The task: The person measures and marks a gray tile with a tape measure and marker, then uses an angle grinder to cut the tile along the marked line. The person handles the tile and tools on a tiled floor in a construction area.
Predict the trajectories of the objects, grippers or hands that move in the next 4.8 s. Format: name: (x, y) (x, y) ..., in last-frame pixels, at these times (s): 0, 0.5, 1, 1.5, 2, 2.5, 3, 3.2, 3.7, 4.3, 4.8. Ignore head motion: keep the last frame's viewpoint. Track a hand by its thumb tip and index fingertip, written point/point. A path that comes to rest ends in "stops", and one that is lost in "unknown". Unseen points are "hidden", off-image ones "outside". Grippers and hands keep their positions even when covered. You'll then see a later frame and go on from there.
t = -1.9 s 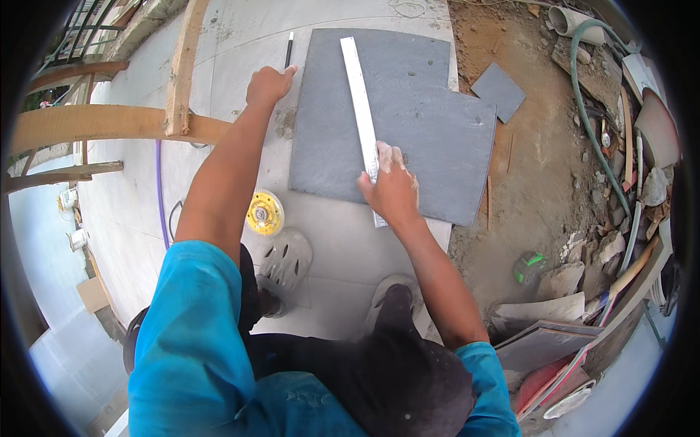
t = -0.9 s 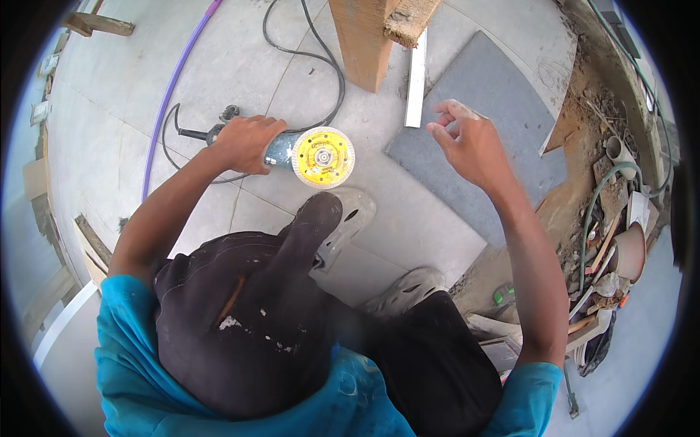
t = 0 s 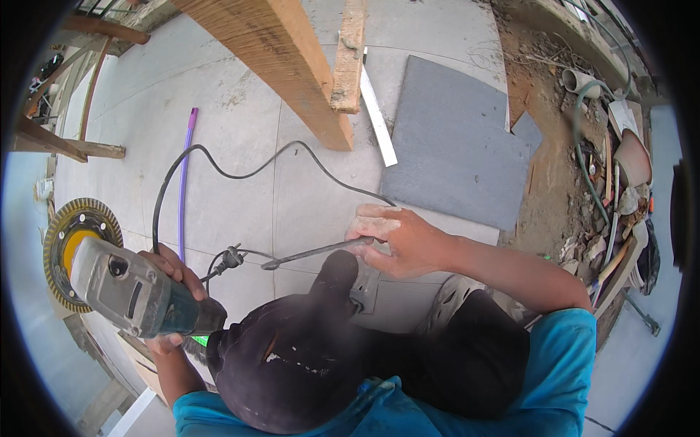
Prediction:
teal angle grinder with yellow disc: (137, 290) (618, 401) (581, 399) (563, 385) (590, 336) (549, 330) hidden hidden hidden hidden hidden
black power cord with plug: (262, 169) (498, 274) (573, 340) (474, 397) (324, 434) (276, 414) (283, 406) (278, 399) (283, 400) stops
left hand: (188, 340)/(167, 264) (345, 406)/(423, 309) (568, 390)/(562, 379) (563, 399)/(555, 371) (588, 361)/(577, 345) (553, 354)/(542, 340) (512, 376)/(504, 362) (505, 377)/(498, 363) (500, 381)/(494, 367) (497, 384)/(491, 370) (494, 386)/(488, 373)
right hand: (359, 254)/(353, 244) (484, 387)/(479, 372) (525, 400)/(541, 395) (461, 430)/(469, 417) outside outside outside outside stops

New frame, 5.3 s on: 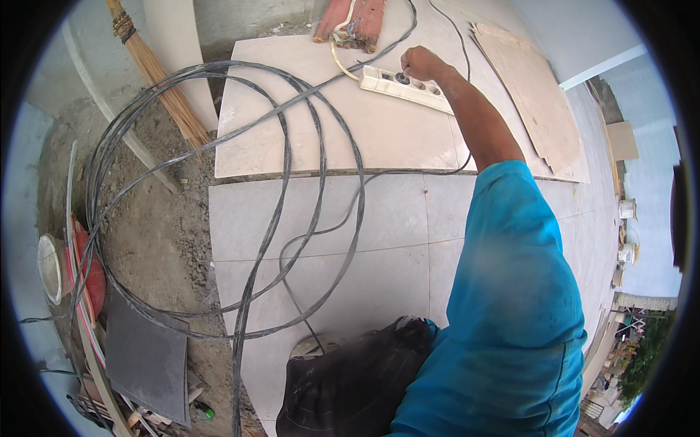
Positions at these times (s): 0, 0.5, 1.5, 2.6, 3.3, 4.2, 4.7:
black power cord with plug: (427, 172) (426, 175) (417, 180) (337, 351) outside outside outside
left hand: (189, 378)/(202, 374) (185, 367)/(199, 365) (185, 376)/(198, 375) outside outside outside outside
right hand: (407, 74)/(407, 70) (408, 81)/(408, 77) (408, 81)/(404, 81) (404, 68)/(407, 63) outside outside outside

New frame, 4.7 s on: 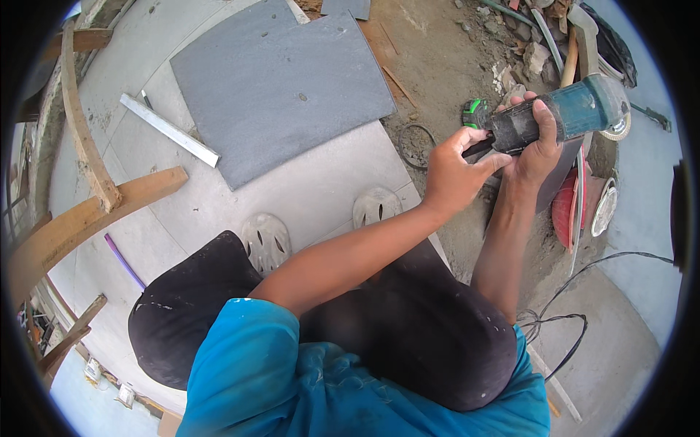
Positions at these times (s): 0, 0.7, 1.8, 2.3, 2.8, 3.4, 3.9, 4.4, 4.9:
teal angle grinder with yellow disc: (558, 115) (571, 104) (333, 33) stops
black power cord with plug: (429, 140) (444, 168) hidden hidden hidden hidden hidden hidden hidden
left hand: (508, 160)/(487, 136) (464, 174)/(448, 155) (356, 38)/(344, 45) (356, 31)/(340, 46) (351, 29)/(334, 45) (352, 28)/(336, 44) (351, 28)/(334, 44) stops
right hand: (538, 105)/(533, 97) (553, 98)/(549, 91) (336, 81)/(356, 49) (344, 73)/(361, 48) stops

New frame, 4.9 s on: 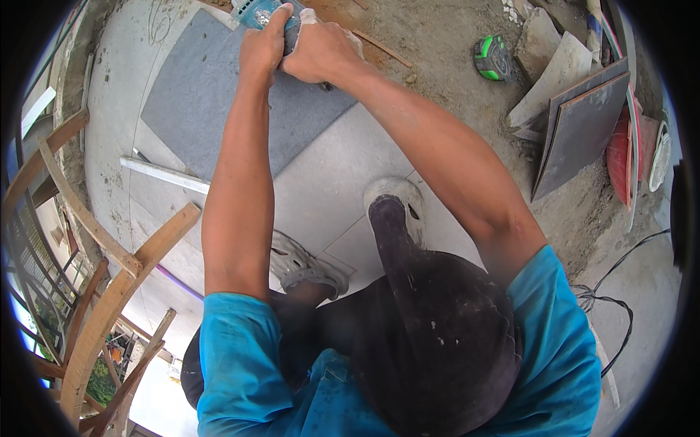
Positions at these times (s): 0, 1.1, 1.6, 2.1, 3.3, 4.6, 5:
teal angle grinder with yellow disc: (273, 20) (279, 23) (282, 25) (284, 27) (289, 34) (297, 46) (302, 46)
left hand: (288, 8)/(281, 28) (294, 12)/(285, 33) (297, 13)/(286, 34) (299, 16)/(290, 35) (297, 22)/(290, 45) (306, 28)/(297, 56) (312, 27)/(300, 56)
right hand: (296, 61)/(311, 25) (303, 67)/(314, 34) (293, 71)/(318, 36) (301, 74)/(321, 36) (313, 77)/(324, 43) (319, 72)/(334, 51) (323, 74)/(338, 56)

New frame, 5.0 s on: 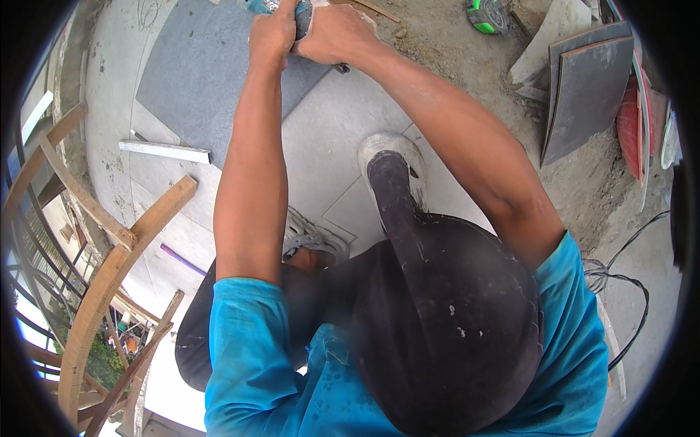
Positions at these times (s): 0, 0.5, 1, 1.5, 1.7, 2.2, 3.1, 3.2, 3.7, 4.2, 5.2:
teal angle grinder with yellow disc: (284, 10) (288, 11) (293, 14) (294, 15) (296, 15) (302, 15) (307, 21) (307, 21) (309, 24) (311, 25) (321, 33)
left hand: outside/(286, 22) outside/(290, 25) outside/(294, 29) outside/(296, 32) (306, 2)/(301, 30) (313, 5)/(309, 22) (320, 10)/(312, 29) (321, 12)/(313, 31) (325, 14)/(316, 36) (326, 20)/(312, 40) (335, 23)/(329, 39)
right hand: (305, 31)/(321, 15) (310, 32)/(325, 18) (316, 49)/(329, 12) (316, 56)/(331, 18) (310, 59)/(333, 15) (326, 59)/(336, 21) (333, 65)/(341, 28) (333, 66)/(341, 28) (337, 70)/(345, 29) (333, 74)/(352, 30) (344, 79)/(355, 39)

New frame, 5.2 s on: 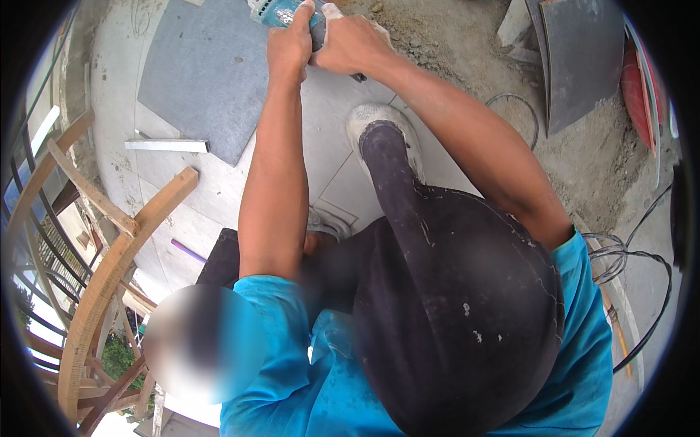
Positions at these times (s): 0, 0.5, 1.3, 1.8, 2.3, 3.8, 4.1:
teal angle grinder with yellow disc: (297, 17) (300, 19) (304, 22) (308, 25) (313, 28) (324, 36) (327, 38)
left hand: (308, 6)/(309, 23) (310, 8)/(308, 26) (316, 10)/(316, 29) (321, 14)/(320, 33) (325, 17)/(323, 35) (335, 22)/(327, 52) (338, 24)/(331, 56)
right hand: (323, 57)/(332, 19) (318, 63)/(333, 16) (331, 62)/(340, 19) (334, 66)/(344, 24) (332, 72)/(348, 29) (345, 81)/(358, 32) (351, 81)/(364, 37)

